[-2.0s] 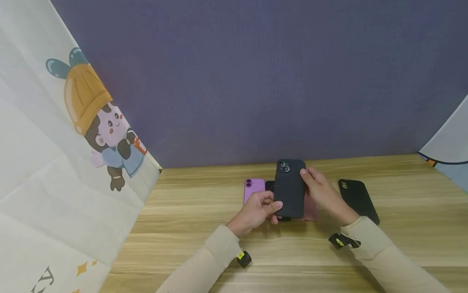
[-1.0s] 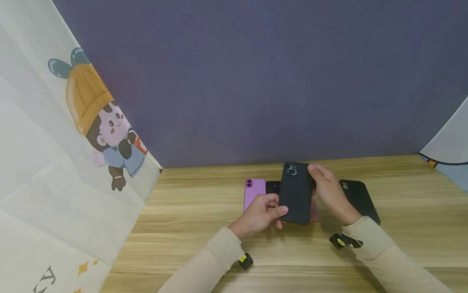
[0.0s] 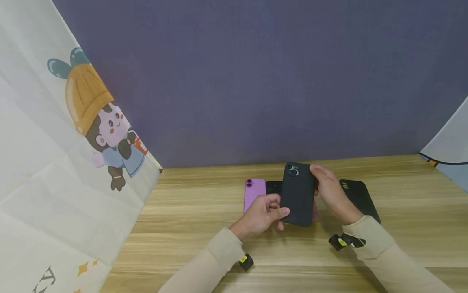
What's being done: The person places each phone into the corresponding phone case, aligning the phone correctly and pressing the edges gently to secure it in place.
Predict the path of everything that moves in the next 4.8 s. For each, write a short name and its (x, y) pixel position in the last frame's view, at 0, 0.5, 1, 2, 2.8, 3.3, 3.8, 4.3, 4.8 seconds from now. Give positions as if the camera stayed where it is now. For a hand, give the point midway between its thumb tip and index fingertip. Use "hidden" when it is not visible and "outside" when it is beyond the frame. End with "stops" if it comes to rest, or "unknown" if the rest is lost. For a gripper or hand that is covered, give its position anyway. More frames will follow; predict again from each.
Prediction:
phone in black case: (298, 194) (297, 194) (295, 193) (285, 205) (280, 205) stops
left hand: (286, 216) (286, 215) (286, 213) (278, 192) (273, 186) (272, 186) (270, 187) stops
right hand: (313, 172) (314, 171) (309, 167) (293, 181) (284, 190) (284, 194) stops

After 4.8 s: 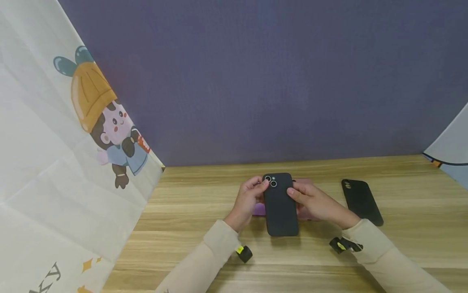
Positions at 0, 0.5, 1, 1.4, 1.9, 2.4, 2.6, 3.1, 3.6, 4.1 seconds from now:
phone in black case: (281, 204) (278, 200) (270, 193) (271, 190) (279, 176) (280, 176) (280, 177) (293, 191) (292, 197) (287, 207)
left hand: (270, 186) (267, 183) (259, 177) (263, 176) (283, 192) (284, 193) (284, 193) (293, 210) (291, 204) (275, 185)
right hand: (286, 193) (284, 196) (281, 213) (283, 207) (288, 196) (289, 195) (290, 193) (302, 175) (298, 179) (289, 189)

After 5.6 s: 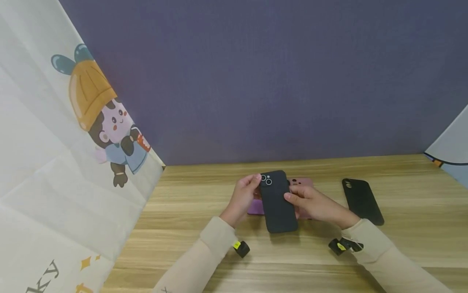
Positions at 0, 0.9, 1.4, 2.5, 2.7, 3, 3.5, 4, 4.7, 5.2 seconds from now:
phone in black case: (278, 201) (282, 194) (284, 191) (284, 193) (283, 193) (283, 193) (290, 189) (317, 176) (332, 184) (333, 190)
left hand: (266, 179) (272, 186) (275, 189) (276, 190) (276, 190) (275, 190) (276, 189) (275, 188) (271, 184) (271, 185)
right hand: (284, 197) (289, 189) (292, 186) (290, 189) (290, 189) (290, 189) (296, 183) (325, 174) (346, 184) (345, 189)

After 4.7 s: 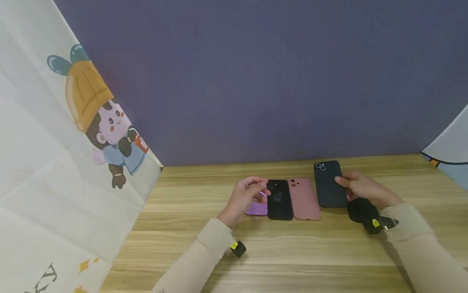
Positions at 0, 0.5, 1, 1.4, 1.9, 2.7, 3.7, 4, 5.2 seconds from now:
phone in black case: (330, 184) (329, 190) (328, 193) (327, 195) (328, 198) (326, 194) stops
black phone: (279, 199) (279, 199) (279, 199) (279, 199) (279, 199) (279, 199) (274, 208) (271, 209) (271, 214)
pink phone case: (304, 199) (304, 199) (304, 199) (304, 199) (304, 199) (304, 199) (298, 208) (294, 209) (294, 210)
purple phone: (257, 207) (257, 207) (257, 207) (257, 207) (257, 207) (257, 207) (257, 207) (247, 191) (247, 192)
left hand: (270, 184) (270, 185) (270, 185) (268, 185) (267, 191) (283, 216) (282, 222) (279, 223) (289, 231)
right hand: (344, 183) (343, 189) (340, 192) (338, 195) (336, 198) (307, 206) (297, 211) (296, 214) (297, 208)

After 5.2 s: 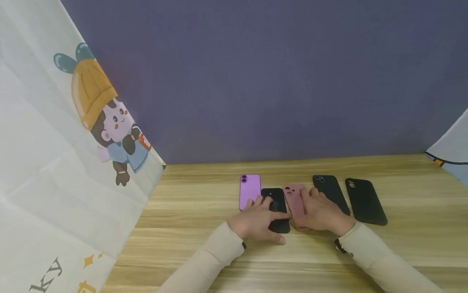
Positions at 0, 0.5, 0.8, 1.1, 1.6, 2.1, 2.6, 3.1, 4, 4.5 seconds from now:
black phone: (276, 209) (273, 211) (273, 212) (273, 211) (271, 212) (270, 212) (271, 209) (267, 193) stops
pink phone case: (299, 206) (299, 201) (301, 202) (301, 203) (302, 203) (305, 204) (306, 199) (307, 192) (307, 188) (308, 187)
left hand: (292, 230) (285, 225) (280, 215) (277, 213) (272, 212) (268, 209) (269, 206) (264, 190) stops
right hand: (299, 207) (304, 203) (304, 196) (305, 195) (309, 193) (311, 197) (312, 194) (315, 187) (317, 182) (317, 182)

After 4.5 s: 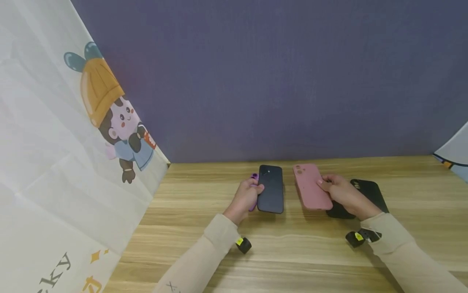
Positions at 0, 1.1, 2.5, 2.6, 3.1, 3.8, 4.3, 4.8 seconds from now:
pink phone case: (312, 187) (312, 182) (305, 189) stops
left hand: (266, 188) (266, 187) (271, 195) (271, 195) stops
right hand: (322, 182) (321, 177) (313, 184) stops

